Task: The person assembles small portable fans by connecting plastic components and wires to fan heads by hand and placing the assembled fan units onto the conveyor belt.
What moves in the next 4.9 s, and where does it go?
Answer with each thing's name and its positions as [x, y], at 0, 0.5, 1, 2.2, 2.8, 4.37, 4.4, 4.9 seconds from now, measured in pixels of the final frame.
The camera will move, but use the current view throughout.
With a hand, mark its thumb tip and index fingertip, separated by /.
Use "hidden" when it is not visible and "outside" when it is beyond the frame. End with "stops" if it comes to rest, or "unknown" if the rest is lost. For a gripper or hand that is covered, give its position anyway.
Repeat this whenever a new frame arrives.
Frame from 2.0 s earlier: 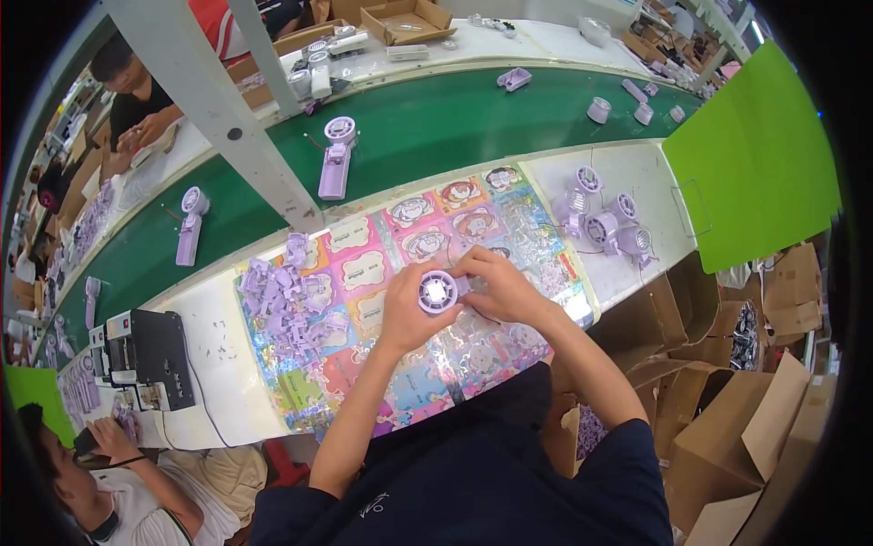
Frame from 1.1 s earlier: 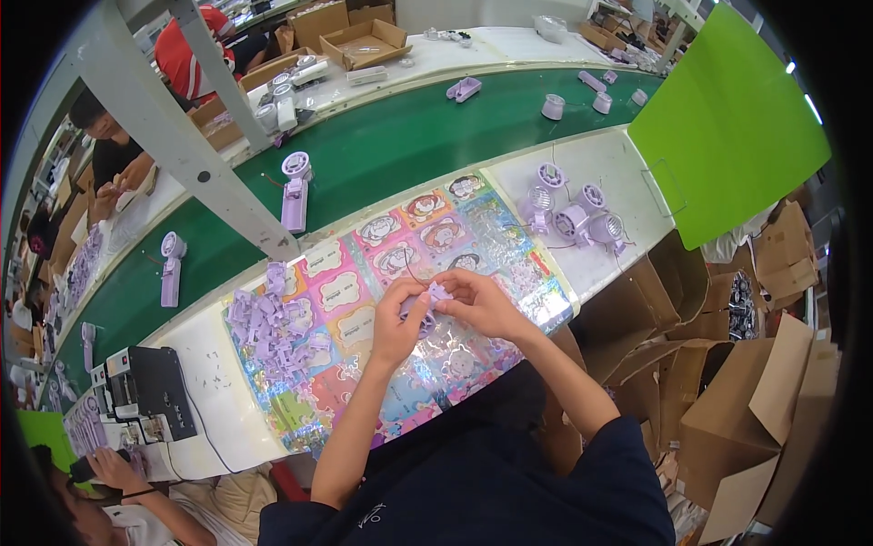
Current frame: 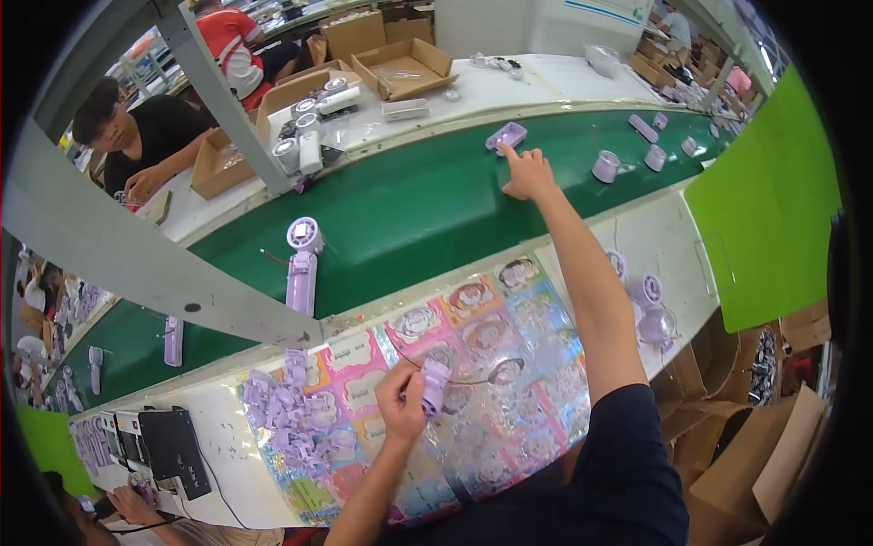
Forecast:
purple round fan head: [430, 392] [435, 382] [447, 371] [523, 382] [515, 365] [352, 210] stops
small purple hinge connector: [436, 367] [439, 361] [444, 361] [488, 407] [487, 393] [358, 225] stops
purple fan handle shell: [506, 136] [441, 222] [437, 362] [467, 410] [466, 404] [353, 253] stops
left hand: [419, 373]/[423, 373] [421, 368]/[423, 363] [438, 404]/[425, 368] [468, 429]/[483, 389] [478, 414]/[486, 379] [455, 273]/[450, 269] [454, 273]/[448, 270] [454, 277]/[446, 277]
right hand: [511, 184]/[504, 149] [467, 235]/[470, 231] [497, 435]/[490, 402] [513, 427]/[499, 395] [519, 414]/[500, 383] [526, 373]/[529, 371] [523, 376]/[526, 375] [554, 202]/[549, 187]

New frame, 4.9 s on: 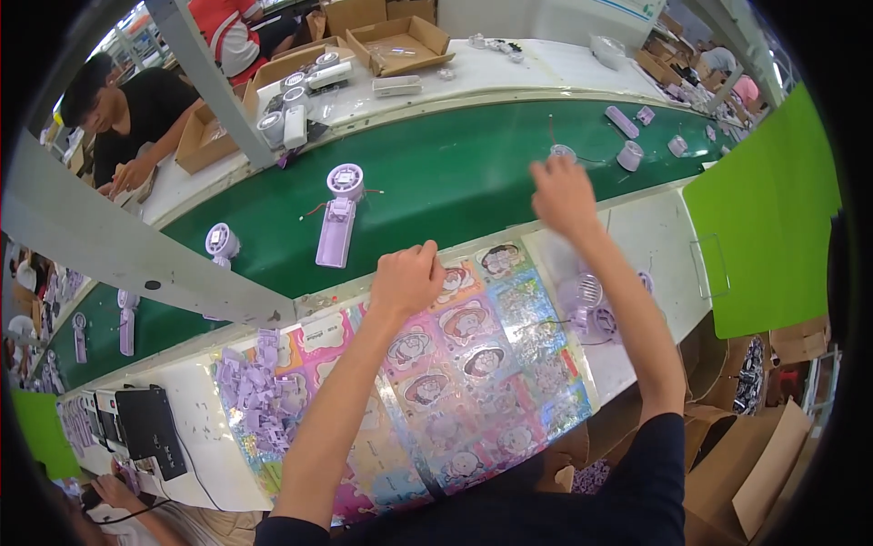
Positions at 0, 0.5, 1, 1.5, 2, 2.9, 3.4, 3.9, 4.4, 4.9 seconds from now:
purple round fan head: [562, 156] [501, 190] [363, 371] [402, 383] [417, 402] [415, 407] [413, 409] [409, 438] [417, 452] [469, 366]
small purple hinge connector: hidden hidden hidden [276, 328] [451, 351] [438, 361] [438, 366] [433, 405] [434, 410] [488, 320]
left hand: [434, 261]/[426, 260] [455, 255]/[436, 251] [430, 298]/[427, 276] [451, 376]/[443, 347] [439, 383]/[430, 350] [433, 383]/[428, 356] [429, 388]/[422, 365] [424, 413]/[419, 399] [422, 417]/[421, 419] [427, 417]/[424, 400]
right hand: [544, 189]/[539, 173] [512, 197]/[514, 163] [420, 336]/[406, 303] [304, 362]/[288, 350] [462, 358]/[445, 344] [441, 365]/[447, 361] [439, 375]/[448, 360] [433, 417]/[433, 394] [431, 421]/[428, 403] [489, 321]/[490, 306]

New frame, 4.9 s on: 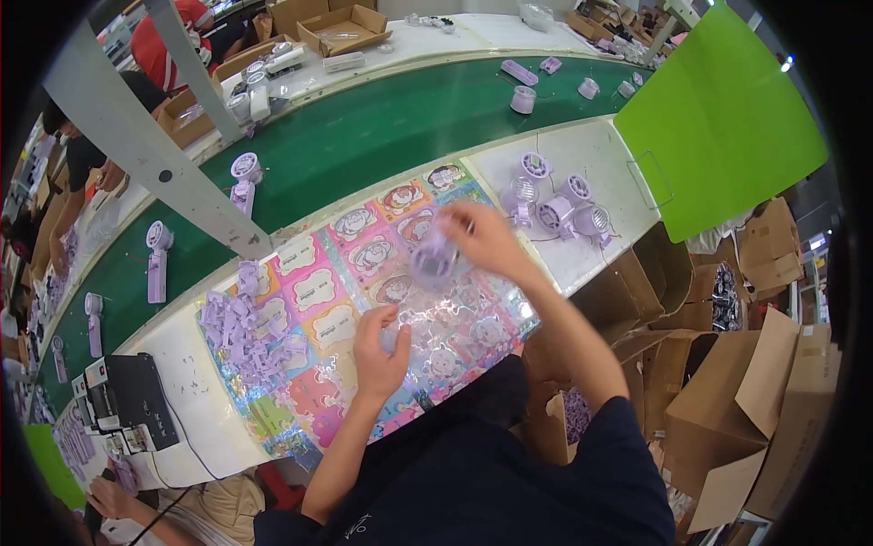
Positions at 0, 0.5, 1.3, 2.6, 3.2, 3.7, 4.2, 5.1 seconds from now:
purple round fan head: [432, 262] [480, 192] stops
small purple hinge connector: [445, 228] [472, 174] stops
purple round fan head: [522, 100] [522, 100] [485, 105] [301, 408] [350, 363] [328, 379] [303, 401] [380, 331]
small purple hinge connector: hidden hidden hidden [331, 324] [382, 331] [378, 333] [375, 350] [394, 283]
left hand: [403, 326]/[398, 309] [409, 326]/[406, 319] [419, 326]/[414, 317] [344, 411]/[314, 378] [382, 373]/[363, 326] [384, 377]/[359, 330] [369, 358]/[363, 348] [349, 481]/[331, 466]
right hand: [445, 225]/[444, 216] [511, 130]/[511, 127] [497, 113]/[503, 93] [333, 330]/[333, 318] [388, 336]/[377, 315] [382, 335]/[375, 321] [375, 360]/[369, 343] [398, 281]/[389, 269]

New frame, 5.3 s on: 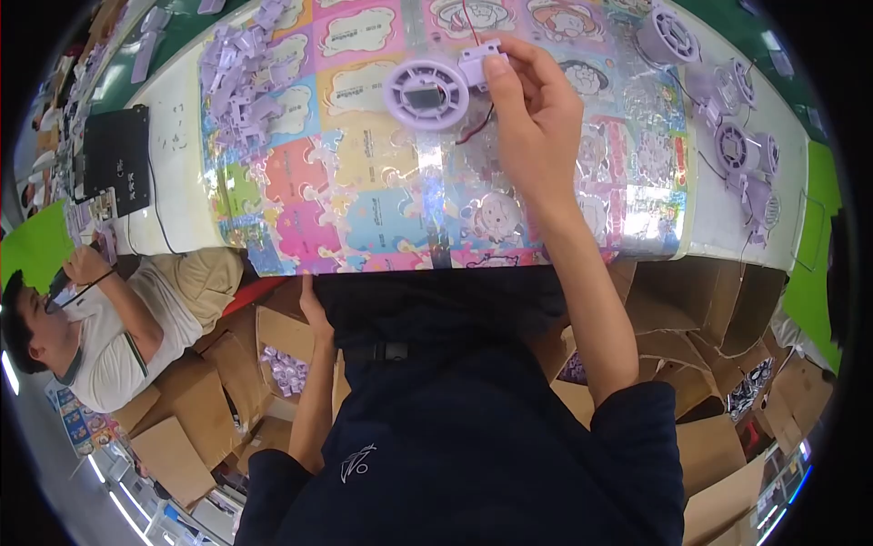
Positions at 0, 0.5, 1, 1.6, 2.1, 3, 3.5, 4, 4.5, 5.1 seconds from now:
purple round fan head: [426, 94] [424, 97] [417, 97] [423, 89] [437, 81] [443, 67] [640, 77] [630, 75] stops
small purple hinge connector: [479, 63] [474, 66] [467, 75] [479, 67] [488, 69] [493, 62] [659, 118] [621, 119] stops
left hand: [336, 283]/[314, 263] [370, 320]/[337, 279] [362, 294]/[313, 265] [336, 330]/[327, 330] [322, 294]/[317, 282] [461, 107]/[476, 53] [589, 102]/[640, 49] [466, 9]/[468, 3] [469, 13]/[471, 7] [473, 20]/[474, 12]
right hand: [487, 62]/[489, 46] [498, 76]/[494, 46] [480, 63]/[477, 52] [493, 66]/[494, 52] [508, 69]/[511, 60] [563, 169]/[565, 160] [557, 173]/[563, 166] [534, 166]/[544, 158] outside outside

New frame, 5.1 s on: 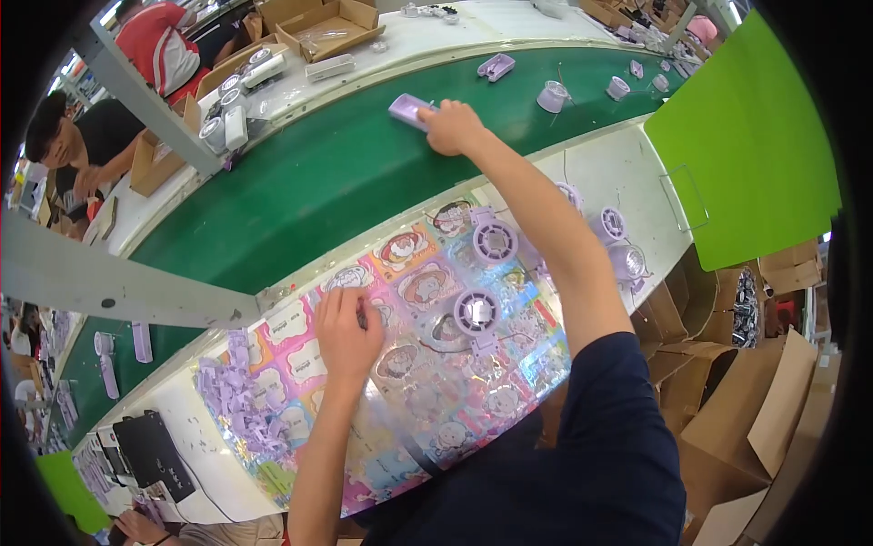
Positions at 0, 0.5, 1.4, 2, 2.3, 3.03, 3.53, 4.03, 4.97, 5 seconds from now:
purple round fan head: [475, 313] [466, 343] [445, 411] [440, 434] [419, 393] [295, 180] [235, 225] stops
small purple hinge connector: [484, 343] [484, 343] [411, 419] [410, 426] [393, 408] [296, 204] [241, 255] stops
purple fan handle shell: [412, 112] [393, 332] [388, 436] [388, 451] [373, 440] [298, 236] [247, 287] stops
left hand: [366, 305]/[363, 299] [389, 318]/[367, 277] [404, 423]/[397, 369] [413, 404]/[402, 366] [400, 378]/[392, 343] [305, 196]/[300, 207] [294, 267]/[280, 250] [251, 338]/[232, 320] [370, 299]/[362, 285] [371, 299]/[363, 287]
right hand: [431, 135]/[421, 120] [426, 308]/[400, 281] [457, 399]/[450, 357] [459, 394]/[441, 361] [448, 357]/[444, 323] [454, 320]/[461, 311] [457, 316]/[464, 311] [459, 316]/[466, 313] [450, 316]/[451, 309] [448, 309]/[447, 301]

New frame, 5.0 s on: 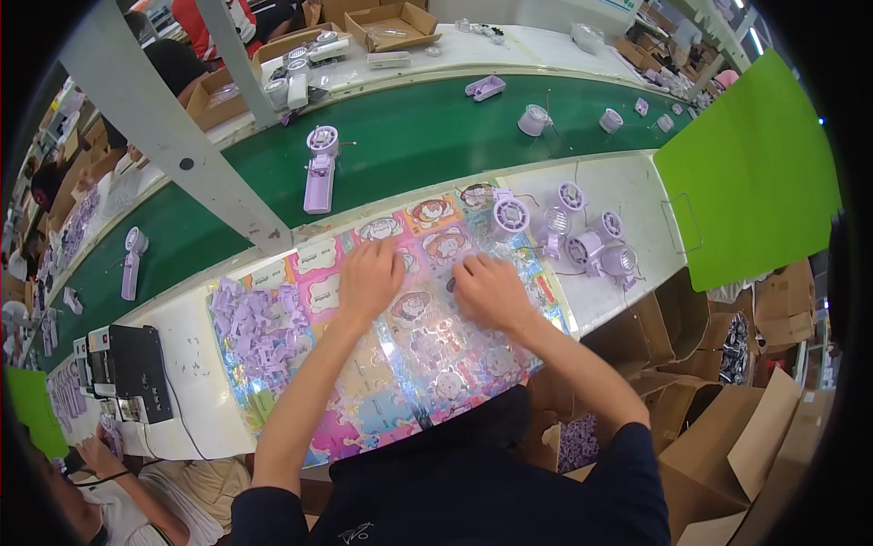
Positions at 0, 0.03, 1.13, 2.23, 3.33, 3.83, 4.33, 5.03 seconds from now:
purple round fan head: [510, 216] [510, 216] hidden [453, 293] [400, 206] [359, 138] [345, 138] [345, 138]
small purple hinge connector: [503, 195] [503, 195] hidden [424, 299] [380, 234] [356, 159] [346, 161] [346, 161]
purple fan handle shell: [484, 87] [484, 87] [392, 179] [381, 328] [361, 259] [353, 185] stops
purple round fan head: [533, 120] [533, 120] [533, 120] [533, 120] [533, 120] [533, 120] [533, 120] [477, 123]
left hand: [396, 253]/[391, 240] [396, 254]/[392, 242] [406, 267]/[386, 242] [391, 336]/[384, 289] [381, 242]/[376, 229] [353, 164]/[351, 170] [372, 213]/[370, 207] [388, 216]/[385, 215]
right hand: [463, 282]/[465, 274] [463, 273]/[464, 265] [424, 202]/[413, 198] [474, 305]/[439, 290] [463, 263]/[471, 240] [457, 267]/[465, 254] [459, 268]/[466, 258] [479, 139]/[483, 110]

